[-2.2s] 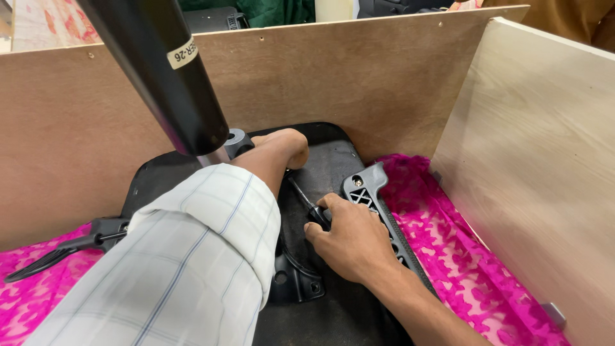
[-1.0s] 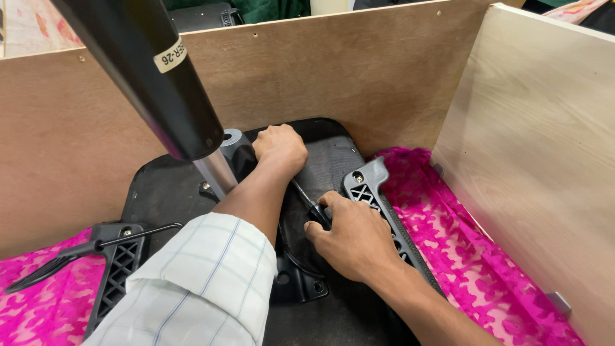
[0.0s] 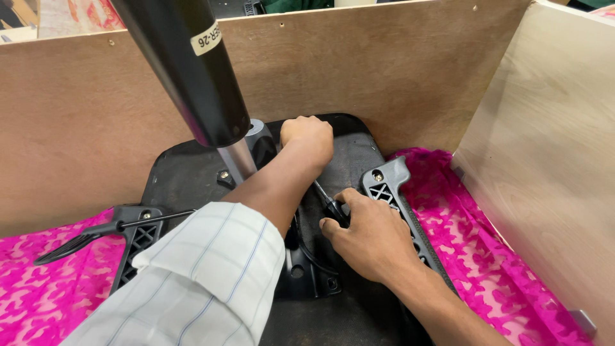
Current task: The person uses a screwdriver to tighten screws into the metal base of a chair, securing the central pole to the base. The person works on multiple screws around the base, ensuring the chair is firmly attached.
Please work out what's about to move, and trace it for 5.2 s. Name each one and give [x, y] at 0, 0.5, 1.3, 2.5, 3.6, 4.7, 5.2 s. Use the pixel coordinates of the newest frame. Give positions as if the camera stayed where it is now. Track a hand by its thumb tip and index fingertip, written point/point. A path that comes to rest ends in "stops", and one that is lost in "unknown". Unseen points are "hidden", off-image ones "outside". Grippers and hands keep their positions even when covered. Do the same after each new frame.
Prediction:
black-handled screwdriver: [332, 207] [334, 205] [346, 133] [183, 117] [190, 119] [185, 120] [189, 117]
left hand: [317, 149]/[317, 145] [319, 157]/[323, 156] [322, 209]/[313, 189] [209, 143]/[213, 150] [207, 144]/[209, 159] [217, 147]/[213, 164] [213, 172]/[200, 200]
right hand: [322, 223]/[340, 200] [327, 223]/[343, 204] [349, 115]/[376, 89] [165, 100]/[152, 52] [151, 92]/[155, 55] [150, 83]/[140, 53] [162, 84]/[142, 47]

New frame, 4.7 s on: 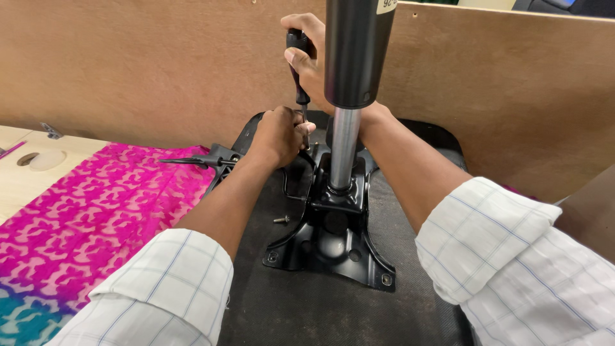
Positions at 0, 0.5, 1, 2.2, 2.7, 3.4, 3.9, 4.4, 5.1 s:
left hand: [313, 124]/[303, 139] [307, 144]/[285, 166] [300, 179]/[295, 168] stops
right hand: [287, 50]/[288, 21] [296, 53]/[293, 17] [292, 52]/[292, 21] [283, 53]/[295, 30] [291, 56]/[288, 22] [284, 55]/[289, 29] [286, 54]/[305, 52] [290, 44]/[300, 22] [286, 45]/[293, 19]

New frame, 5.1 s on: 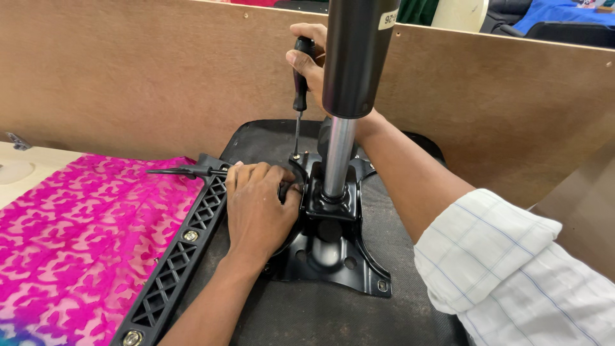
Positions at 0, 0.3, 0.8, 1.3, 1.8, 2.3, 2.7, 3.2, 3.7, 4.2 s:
black-handled screwdriver: [300, 98] [299, 99] [306, 96] [309, 100] [304, 99] hidden hidden hidden [312, 94] [308, 94]
black office chair seat with central pole: [332, 202] [332, 202] [332, 202] [332, 202] [332, 202] [310, 198] [285, 201] [282, 198] [354, 203] [354, 203]
silver screw: [295, 157] [297, 156] [302, 152] [308, 152] [301, 155] hidden hidden hidden hidden hidden
left hand: [295, 187]/[288, 178] [297, 186]/[289, 177] [296, 185]/[290, 176] [301, 185]/[295, 178] [299, 185]/[292, 173] [364, 39]/outside outside outside/[265, 1] [306, 181]/[290, 165] [307, 180]/[289, 179]
right hand: [284, 51]/[290, 27] [287, 51]/[289, 30] [304, 52]/[303, 26] [296, 56]/[307, 26] [285, 57]/[294, 30] [280, 72]/[285, 39] [277, 76]/[282, 42] [276, 76]/[279, 43] [314, 54]/[313, 19] [308, 54]/[316, 20]

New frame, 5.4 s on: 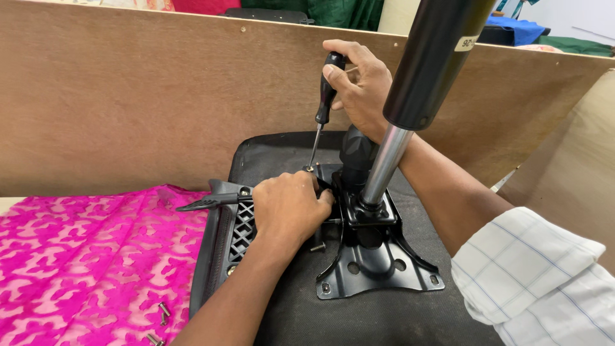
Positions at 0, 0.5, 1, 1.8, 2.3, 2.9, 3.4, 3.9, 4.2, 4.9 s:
right hand: [323, 68]/[323, 44] [325, 74]/[328, 44] [324, 72]/[331, 46] [335, 70]/[337, 38] [333, 67]/[336, 36] [333, 70]/[339, 43] [325, 65]/[327, 38] [329, 67]/[331, 40] [320, 68]/[335, 46] [334, 66]/[340, 44]

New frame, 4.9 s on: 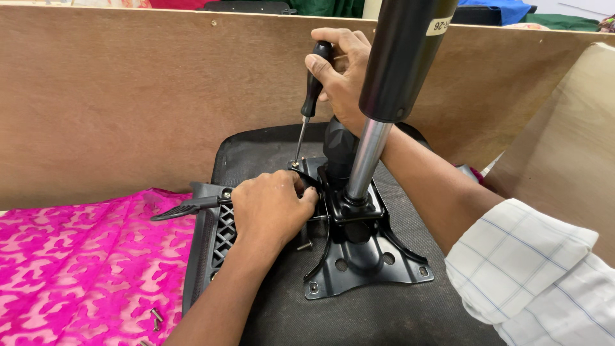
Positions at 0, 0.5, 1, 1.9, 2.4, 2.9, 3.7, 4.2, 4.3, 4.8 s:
right hand: [309, 57]/[315, 33] [307, 56]/[313, 32] [313, 57]/[321, 21] [296, 63]/[305, 35] [312, 57]/[313, 33] [315, 56]/[316, 32] [306, 59]/[315, 35] [305, 57]/[318, 40] [309, 55]/[320, 38] [302, 57]/[318, 41]

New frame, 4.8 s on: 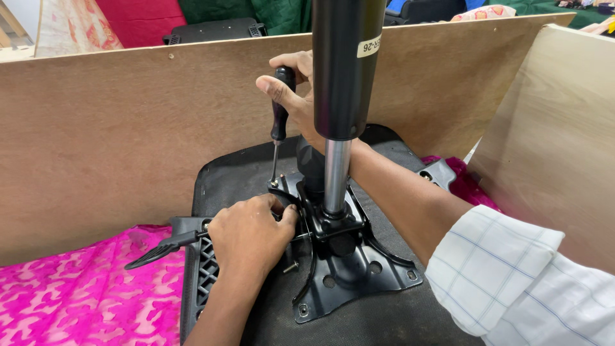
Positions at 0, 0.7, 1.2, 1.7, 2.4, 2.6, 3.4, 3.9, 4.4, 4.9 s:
right hand: [260, 81]/[274, 62] [260, 83]/[271, 53] [251, 87]/[263, 54] [246, 86]/[256, 58] [258, 82]/[266, 51] [258, 78]/[266, 50] [259, 88]/[268, 53] [262, 85]/[268, 54] [260, 84]/[271, 58] [256, 87]/[266, 54]

